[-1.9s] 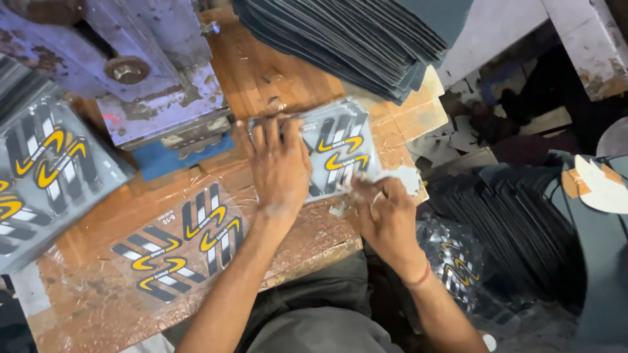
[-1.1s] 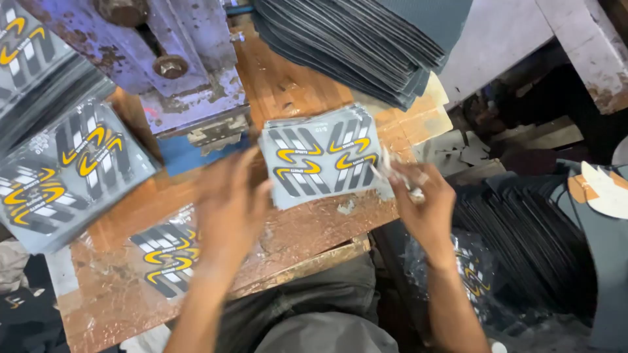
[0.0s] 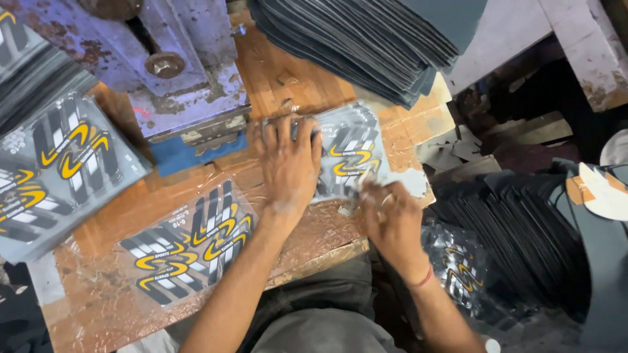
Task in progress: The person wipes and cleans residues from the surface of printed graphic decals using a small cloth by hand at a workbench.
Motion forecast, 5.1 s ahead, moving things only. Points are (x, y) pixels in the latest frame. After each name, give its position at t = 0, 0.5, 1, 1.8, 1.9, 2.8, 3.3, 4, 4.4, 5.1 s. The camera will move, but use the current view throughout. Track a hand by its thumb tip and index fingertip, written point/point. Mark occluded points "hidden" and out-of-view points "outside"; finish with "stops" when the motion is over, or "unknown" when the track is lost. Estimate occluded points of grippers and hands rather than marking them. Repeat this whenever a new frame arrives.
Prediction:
small white cloth: (369, 186) (389, 153) (361, 99) (350, 156) (341, 150) (376, 162) (433, 160) (344, 217) (376, 217) (449, 211)
clear decal sheet with yellow and black graphics: (326, 157) (326, 157) (326, 157) (326, 157) (326, 157) (326, 157) (338, 166) (196, 235) (180, 239) (180, 239)
left hand: (320, 136)/(311, 124) (318, 136)/(311, 121) (317, 136)/(312, 126) (314, 151)/(293, 115) (319, 137)/(301, 108) (322, 142)/(313, 119) (318, 141)/(309, 140) (162, 249)/(141, 254) (317, 283)/(304, 260) (338, 306)/(343, 290)
right hand: (371, 197)/(367, 188) (385, 160)/(388, 150) (363, 110)/(365, 105) (356, 168)/(351, 150) (339, 163)/(335, 150) (374, 167)/(374, 158) (438, 166)/(436, 157) (349, 221)/(346, 219) (395, 219)/(394, 215) (465, 220)/(464, 218)

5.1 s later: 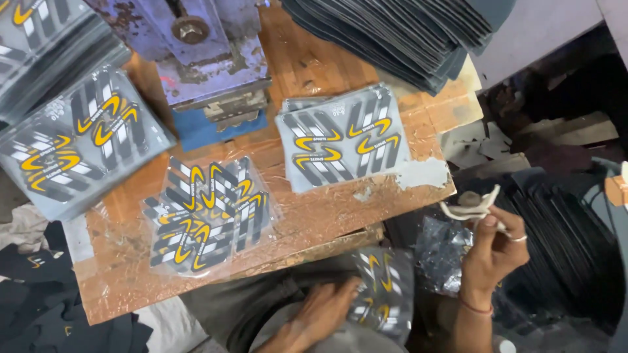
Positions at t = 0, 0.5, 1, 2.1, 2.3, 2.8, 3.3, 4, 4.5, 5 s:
small white cloth: (471, 206) (462, 202) (351, 135) (420, 105) (451, 138) (396, 166) (346, 93) (390, 115) (428, 194) (365, 130)
clear decal sheet with yellow and black graphics: (343, 140) (343, 140) (343, 140) (343, 140) (343, 133) (173, 224) (173, 224) (173, 224) (173, 224) hidden
clear decal sheet with yellow and black graphics: hidden hidden hidden hidden hidden (338, 139) (338, 139) (338, 139) (343, 136) (177, 221)
left hand: (348, 295)/(355, 280) (321, 119)/(343, 93) (327, 119)/(317, 93) (330, 120)/(323, 106) (335, 120)/(327, 114) (288, 156)/(271, 117) (329, 121)/(320, 97) (333, 126)/(324, 96) (333, 119)/(333, 112) (313, 135)/(296, 96)
right hand: (488, 216)/(487, 213) (483, 209)/(481, 201) (356, 146)/(348, 134) (422, 118)/(422, 110) (465, 142)/(468, 138) (399, 163)/(403, 152) (356, 99)/(354, 89) (392, 113)/(396, 106) (443, 198)/(446, 193) (366, 141)/(370, 126)

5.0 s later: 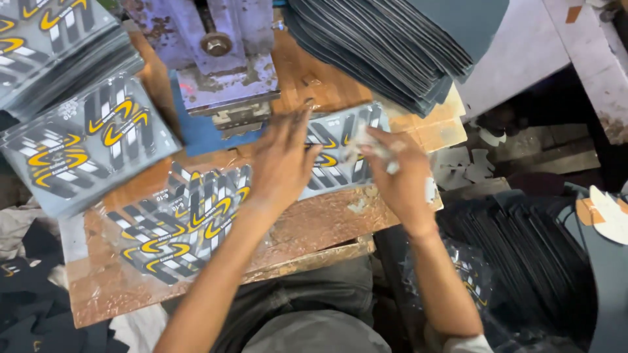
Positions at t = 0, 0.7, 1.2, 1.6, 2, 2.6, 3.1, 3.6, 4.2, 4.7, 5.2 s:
small white cloth: (365, 145) (389, 119) (391, 130) (442, 183) (400, 182) (338, 112) (382, 168) (432, 150) (420, 192) (345, 136) (366, 157)
clear decal sheet with yellow and black graphics: (339, 152) (339, 152) (339, 152) (341, 149) (185, 224) (185, 224) (185, 224) (185, 224) hidden hidden hidden
clear decal sheet with yellow and black graphics: hidden hidden hidden hidden (336, 152) (336, 152) (336, 152) (336, 141) (183, 224) stops
left hand: (317, 148)/(303, 112) (325, 133)/(322, 111) (327, 138)/(325, 117) (331, 137)/(325, 132) (280, 171)/(266, 134) (325, 131)/(324, 110) (336, 135)/(326, 109) (337, 132)/(331, 112) (254, 175)/(253, 148) (325, 132)/(320, 107) (322, 130)/(320, 110)
right hand: (366, 156)/(370, 142) (396, 122)/(399, 116) (390, 129)/(395, 127) (455, 185)/(454, 183) (408, 180)/(411, 171) (348, 109)/(348, 105) (378, 161)/(384, 159) (441, 146)/(443, 148) (427, 190)/(431, 175) (337, 140)/(341, 135) (385, 147)/(392, 147)

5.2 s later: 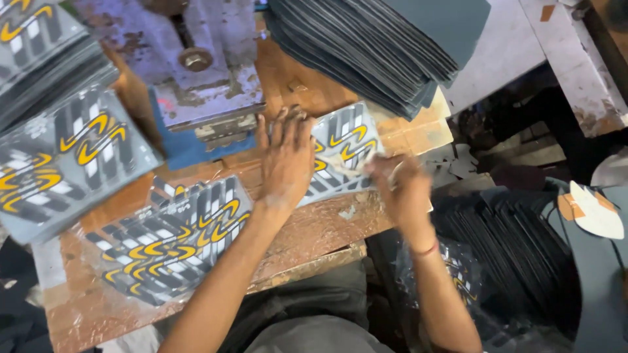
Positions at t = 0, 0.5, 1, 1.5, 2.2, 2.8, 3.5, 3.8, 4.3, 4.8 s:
small white cloth: (358, 167) (400, 132) (442, 200) (436, 212) (339, 155) (336, 122) (371, 165) (373, 164) (398, 233) (428, 225)
clear decal sheet with yellow and black graphics: (322, 157) (322, 157) (344, 189) (267, 274) (178, 242) (178, 242) (178, 242) (178, 242) (178, 242) hidden
clear decal sheet with yellow and black graphics: hidden hidden (328, 158) (328, 158) (328, 158) (328, 158) (328, 158) (328, 158) (330, 159) (228, 233)
left hand: (313, 140)/(311, 120) (318, 144)/(315, 131) (312, 169)/(310, 157) (223, 261)/(242, 226) (319, 147)/(303, 117) (316, 148)/(304, 120) (330, 140)/(319, 118) (330, 142)/(324, 119) (328, 140)/(326, 122) (233, 184)/(233, 174)
right hand: (377, 156)/(384, 156) (411, 133)/(414, 130) (457, 202)/(454, 198) (451, 210)/(448, 205) (338, 161)/(338, 147) (348, 141)/(331, 129) (385, 169)/(380, 167) (383, 166)/(369, 156) (415, 238)/(406, 222) (435, 230)/(432, 211)

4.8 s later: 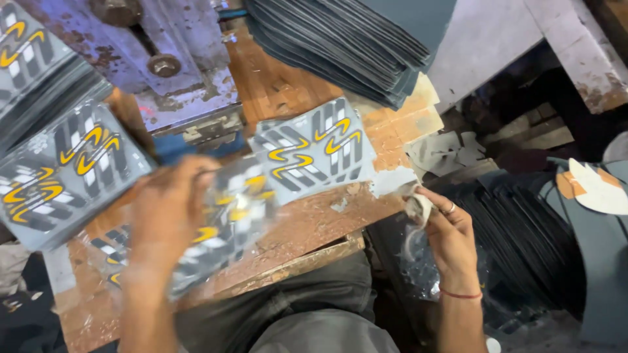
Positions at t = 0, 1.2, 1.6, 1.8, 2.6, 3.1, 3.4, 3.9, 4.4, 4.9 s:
small white cloth: (417, 206) (313, 142) (316, 132) (369, 170) (357, 157) (359, 208) (387, 207) (402, 175) (323, 139) (332, 203)
clear decal sheet with yellow and black graphics: (216, 221) (170, 228) (170, 228) (170, 228) (170, 228) (170, 228) (170, 228) hidden hidden hidden
clear decal sheet with yellow and black graphics: (312, 149) (312, 149) (312, 149) (312, 149) (312, 149) (315, 146) (316, 150) (175, 227) stops
left hand: (217, 174)/(217, 164) (312, 164)/(282, 117) (314, 166)/(283, 116) (313, 169)/(286, 116) (321, 130)/(313, 106) (318, 125)/(311, 116) (309, 127)/(313, 115) (255, 174)/(242, 141) (302, 135)/(300, 111) (303, 130)/(299, 113)
right hand: (424, 210)/(420, 191) (328, 145)/(312, 139) (327, 156)/(314, 153) (370, 177)/(363, 169) (370, 164)/(363, 157) (375, 211)/(367, 206) (404, 217)/(405, 209) (405, 181)/(408, 171) (326, 134)/(319, 131) (350, 198)/(346, 196)

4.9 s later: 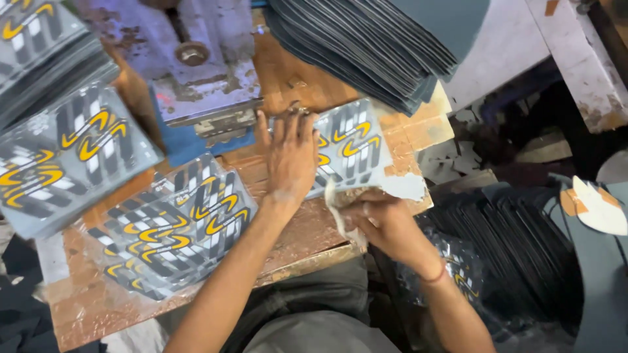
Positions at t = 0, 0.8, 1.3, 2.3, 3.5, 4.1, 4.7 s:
small white cloth: (341, 211) (375, 166) (397, 229) (319, 209) (333, 112) (361, 152) (418, 142)
clear decal sheet with yellow and black graphics: (329, 149) (329, 149) (333, 159) (318, 167) (186, 227) stops
left hand: (314, 133)/(311, 115) (330, 136)/(319, 123) (307, 144)/(299, 143) (298, 172)/(276, 150) (313, 127)/(306, 111) (309, 131)/(310, 115) (323, 130)/(313, 128)
right hand: (359, 206)/(356, 204) (378, 144)/(372, 137) (415, 233)/(412, 223) (325, 214)/(322, 205) (338, 127)/(330, 121) (369, 170)/(366, 164) (429, 147)/(433, 141)

